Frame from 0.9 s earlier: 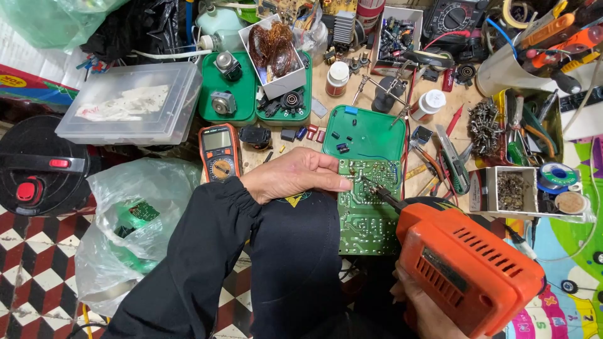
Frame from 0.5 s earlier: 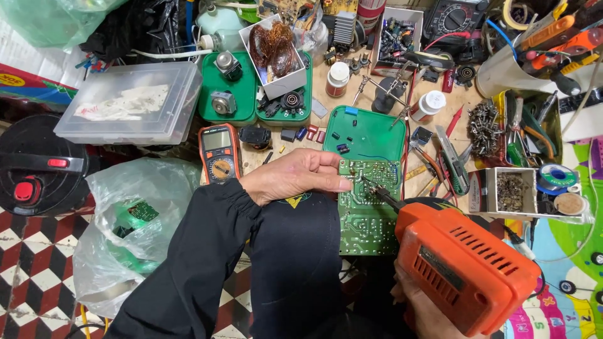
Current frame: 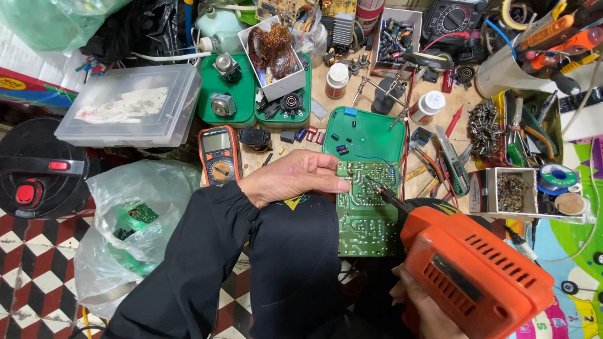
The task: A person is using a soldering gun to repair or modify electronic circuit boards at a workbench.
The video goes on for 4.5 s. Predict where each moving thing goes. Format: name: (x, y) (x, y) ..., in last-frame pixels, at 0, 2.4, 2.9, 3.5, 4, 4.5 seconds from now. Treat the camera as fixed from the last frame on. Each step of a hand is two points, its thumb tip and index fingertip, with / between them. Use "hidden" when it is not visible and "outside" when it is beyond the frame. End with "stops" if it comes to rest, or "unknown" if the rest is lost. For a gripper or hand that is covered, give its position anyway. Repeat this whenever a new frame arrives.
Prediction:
orange soldering gun: (471, 267) hidden hidden (476, 258) (470, 248) (464, 249)
left hand: (340, 188)/(346, 161) (337, 175)/(339, 176) (335, 175)/(343, 175) (342, 173)/(347, 173) stops

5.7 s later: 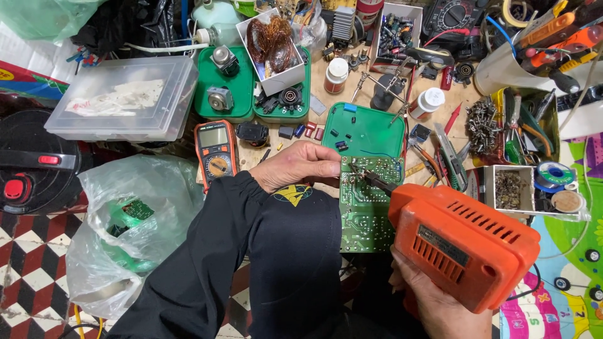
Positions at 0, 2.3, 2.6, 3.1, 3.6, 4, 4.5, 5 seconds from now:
orange soldering gun: (462, 244) (517, 262) (543, 251) (534, 247) (523, 240) (518, 247) (505, 254) (482, 254)
left hand: (337, 167)/(345, 166) (321, 143)/(321, 146) (331, 137)/(331, 142) (329, 131)/(332, 136) (345, 162)/(361, 165) (348, 164)/(363, 162) (350, 168)/(363, 167) (350, 170)/(358, 168)
right hand: (416, 239)/(420, 244) (437, 264)/(457, 224) (483, 265)/(469, 249) (475, 260)/(463, 245) (457, 240)/(447, 228) (450, 242)/(443, 230) (435, 257)/(434, 254) (417, 258)/(428, 255)

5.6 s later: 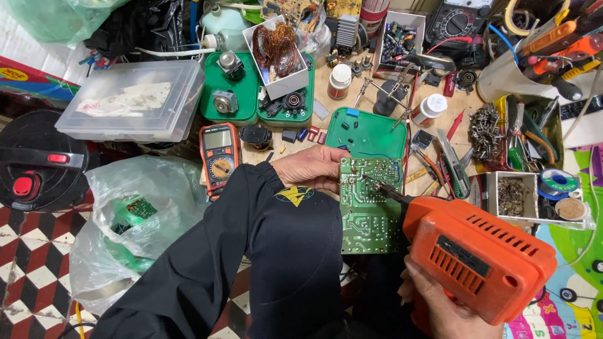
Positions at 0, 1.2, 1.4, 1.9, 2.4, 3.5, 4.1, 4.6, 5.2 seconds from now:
orange soldering gun: (476, 256) (469, 260) (469, 260) (467, 257) (467, 256) (465, 255) (470, 259) (478, 263) (522, 254)
left hand: (350, 173)/(359, 172) (345, 174)/(356, 173) (345, 174)/(355, 172) (346, 171)/(355, 173) (345, 168)/(353, 171) (348, 170)/(357, 170) (347, 171)/(357, 168) (343, 158)/(352, 157) (331, 140)/(330, 130)
right hand: (412, 260)/(423, 258) (407, 260)/(421, 262) (447, 257)/(452, 231) (407, 260)/(420, 258) (409, 254)/(429, 247) (409, 245)/(447, 224) (413, 242)/(463, 212) (414, 259)/(436, 243) (462, 266)/(444, 257)

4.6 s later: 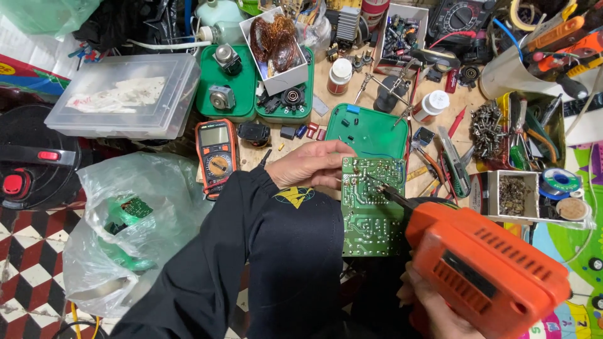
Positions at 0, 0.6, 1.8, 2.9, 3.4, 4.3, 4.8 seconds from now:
orange soldering gun: (482, 268) (525, 258) (516, 263) (489, 264) (479, 264) (478, 266) (478, 269)
left hand: (343, 159)/(352, 157) (330, 139)/(329, 128) (361, 169)/(374, 170) (358, 171)/(366, 178) (363, 170)/(370, 177) (364, 171)/(380, 173) (362, 171)/(380, 174)
right hand: (417, 264)/(439, 246) (464, 269)/(446, 259) (445, 261)/(439, 254) (422, 265)/(426, 268) (415, 266)/(421, 266) stops

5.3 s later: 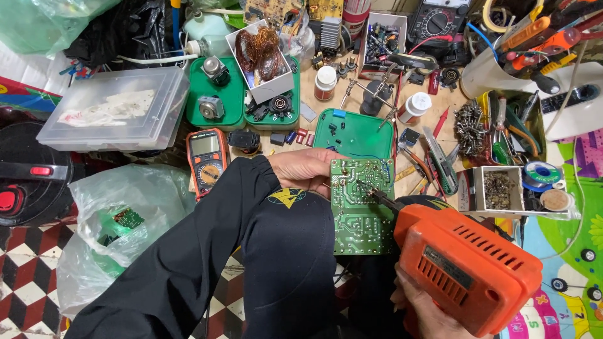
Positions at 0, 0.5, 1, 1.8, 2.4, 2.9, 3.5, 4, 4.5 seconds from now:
green circuit board: (363, 207) (362, 206) (364, 203) (371, 162) (365, 159) (366, 156) (361, 185) (365, 195) (363, 201)
orange soldering gun: (464, 265) (472, 265) (518, 267) (534, 275) (529, 271) (528, 270) (524, 283) (511, 276) (515, 279)
left hand: (349, 171)/(363, 177) (340, 165)/(349, 174) (352, 192)/(351, 154) (330, 162)/(356, 145) (331, 170)/(352, 140) (348, 170)/(360, 145) (349, 174)/(330, 129) (354, 181)/(347, 137) (355, 189)/(349, 144)
right hand: (407, 264)/(410, 263) (408, 263)/(408, 264) (449, 259)/(436, 253) (475, 262)/(450, 253) (471, 261)/(447, 252) (470, 260)/(446, 251) (455, 272)/(441, 260) (437, 271)/(427, 262) (438, 273)/(430, 260)

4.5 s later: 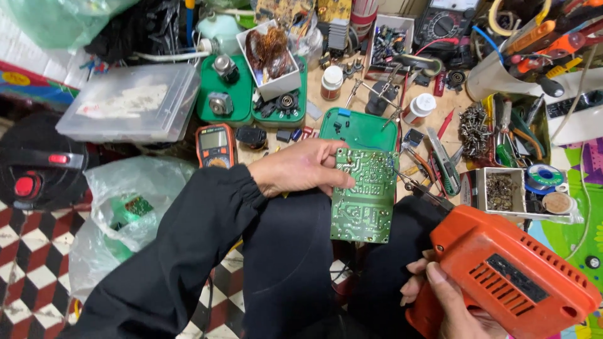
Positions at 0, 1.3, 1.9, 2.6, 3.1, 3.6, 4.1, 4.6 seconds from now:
orange soldering gun: (509, 273) (465, 248) (464, 248) (466, 250) (461, 250) (460, 250) (470, 256) (459, 251)
left hand: (355, 182)/(351, 140) (352, 184)/(356, 147) (352, 183)/(354, 142) (352, 161)/(351, 165) (358, 142)/(353, 168) (360, 144)/(347, 161) (357, 168)/(350, 171) (354, 143)/(354, 150)
right hand: (434, 266)/(427, 254) (401, 251)/(419, 250) (399, 250)/(406, 260) (401, 250)/(406, 261) (396, 253)/(432, 228) (397, 255)/(406, 258) (404, 254)/(407, 256) (397, 255)/(431, 232)

